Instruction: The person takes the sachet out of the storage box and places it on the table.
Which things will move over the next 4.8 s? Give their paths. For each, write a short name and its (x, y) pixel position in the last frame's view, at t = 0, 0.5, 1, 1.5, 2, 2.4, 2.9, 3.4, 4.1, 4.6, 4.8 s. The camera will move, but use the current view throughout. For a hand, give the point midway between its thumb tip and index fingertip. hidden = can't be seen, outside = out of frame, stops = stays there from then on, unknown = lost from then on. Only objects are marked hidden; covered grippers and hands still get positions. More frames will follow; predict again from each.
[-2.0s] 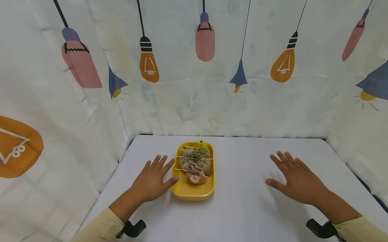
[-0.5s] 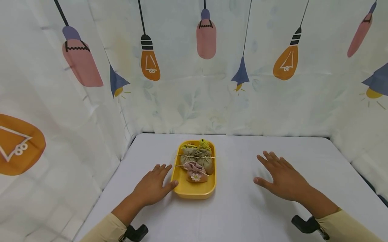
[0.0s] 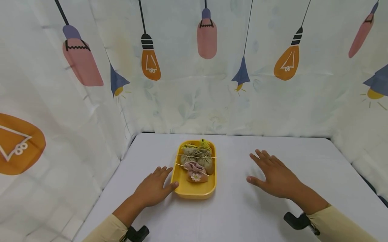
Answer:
right hand: (245, 169) (239, 169) (234, 169) (228, 171) (217, 171) (213, 172) (207, 173) (202, 176) (196, 174) stops

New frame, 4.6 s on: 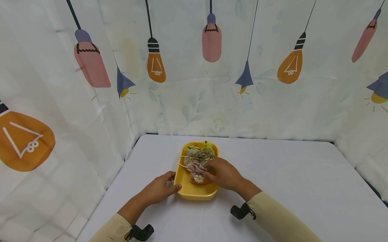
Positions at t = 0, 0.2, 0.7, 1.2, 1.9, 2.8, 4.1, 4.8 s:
pink sachet with white flower: (198, 174) (198, 174) (199, 174) (205, 174) (207, 167) (218, 163) (241, 158) (250, 158)
right hand: (197, 174) (197, 174) (197, 173) (200, 170) (204, 161) (215, 156) (241, 151) (251, 150)

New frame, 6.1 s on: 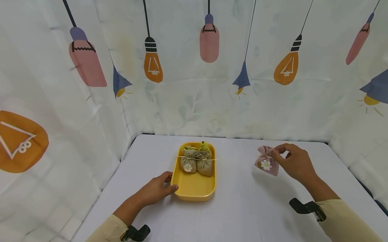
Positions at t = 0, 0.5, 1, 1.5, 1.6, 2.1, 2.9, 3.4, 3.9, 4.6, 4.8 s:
pink sachet with white flower: (267, 161) (275, 162) (281, 163) (286, 171) stops
right hand: (270, 153) (279, 153) (286, 155) (286, 156) (284, 156) (269, 154) (249, 155) (241, 155) (233, 156) (224, 157) (222, 158)

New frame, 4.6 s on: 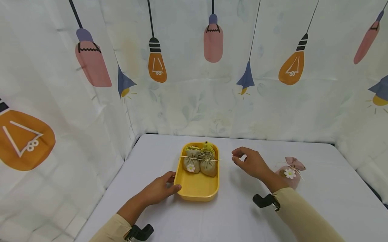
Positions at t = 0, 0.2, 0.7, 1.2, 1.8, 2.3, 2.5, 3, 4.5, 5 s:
plain olive-green sachet: (209, 165) (209, 165) (209, 165) (209, 165) (209, 165) (208, 166) (208, 165) (208, 165) (222, 154) (233, 154)
right hand: (227, 157) (225, 158) (219, 158) (213, 159) (208, 159) (207, 160) (206, 160) (206, 160) (221, 145) (232, 145)

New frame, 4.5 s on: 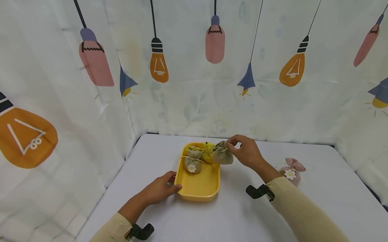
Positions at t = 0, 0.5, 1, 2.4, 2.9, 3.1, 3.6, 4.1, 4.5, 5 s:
plain olive-green sachet: (222, 154) (235, 154) (244, 155) (263, 157) (267, 159) (267, 159) (265, 167) stops
right hand: (221, 145) (233, 145) (243, 146) (264, 148) (267, 151) (268, 151) (262, 150) (250, 150) (241, 151) (231, 153)

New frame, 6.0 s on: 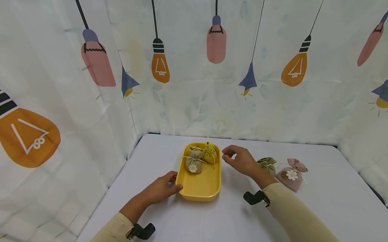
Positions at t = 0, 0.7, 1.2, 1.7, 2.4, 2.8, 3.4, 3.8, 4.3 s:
beige sachet with white flower: (194, 163) (194, 163) (194, 163) (194, 163) (194, 163) (194, 162) (194, 163) (195, 164) (203, 163)
right hand: (217, 157) (211, 157) (206, 159) (203, 159) (197, 160) (196, 158) (194, 159) (193, 158) (198, 155)

